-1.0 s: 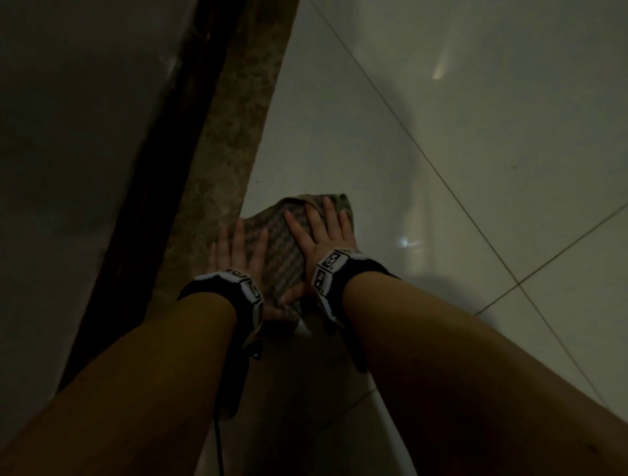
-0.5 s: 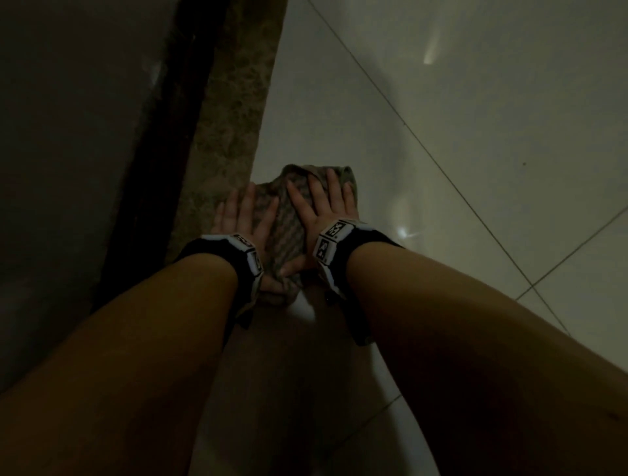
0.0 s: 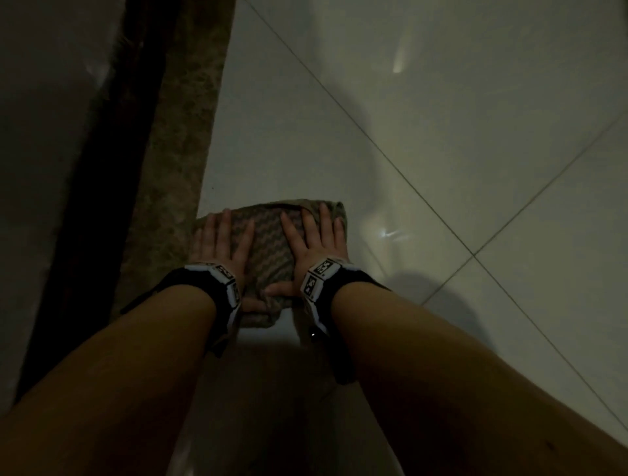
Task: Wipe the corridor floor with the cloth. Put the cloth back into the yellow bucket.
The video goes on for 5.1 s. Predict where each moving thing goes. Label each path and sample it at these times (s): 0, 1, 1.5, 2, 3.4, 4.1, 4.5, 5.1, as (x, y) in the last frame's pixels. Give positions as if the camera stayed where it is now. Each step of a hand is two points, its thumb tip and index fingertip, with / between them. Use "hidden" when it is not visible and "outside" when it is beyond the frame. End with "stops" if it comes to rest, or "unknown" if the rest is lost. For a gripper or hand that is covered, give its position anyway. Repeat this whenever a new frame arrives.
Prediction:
brown patterned cleaning cloth: (270, 255) (436, 363) (430, 358) (465, 376) hidden hidden hidden hidden
left hand: (270, 304)/(246, 215) (415, 400)/(408, 320) (405, 365)/(393, 341) (426, 359)/(423, 331) unknown
right hand: (265, 289)/(281, 211) (461, 378)/(457, 339) (465, 359)/(458, 336) (506, 343)/(496, 333) unknown

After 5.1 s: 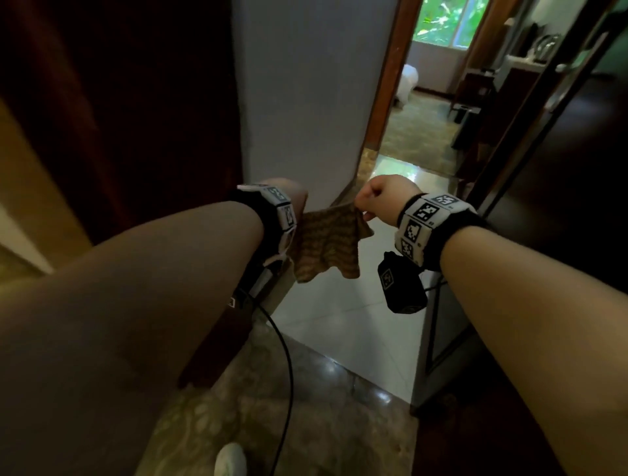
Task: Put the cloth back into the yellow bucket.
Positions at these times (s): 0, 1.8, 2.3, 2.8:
brown patterned cleaning cloth: (329, 241) (18, 350) (77, 392) (100, 398)
right hand: (357, 200)/(358, 205) (35, 336)/(40, 339) (86, 380)/(88, 386) (108, 389)/(115, 389)

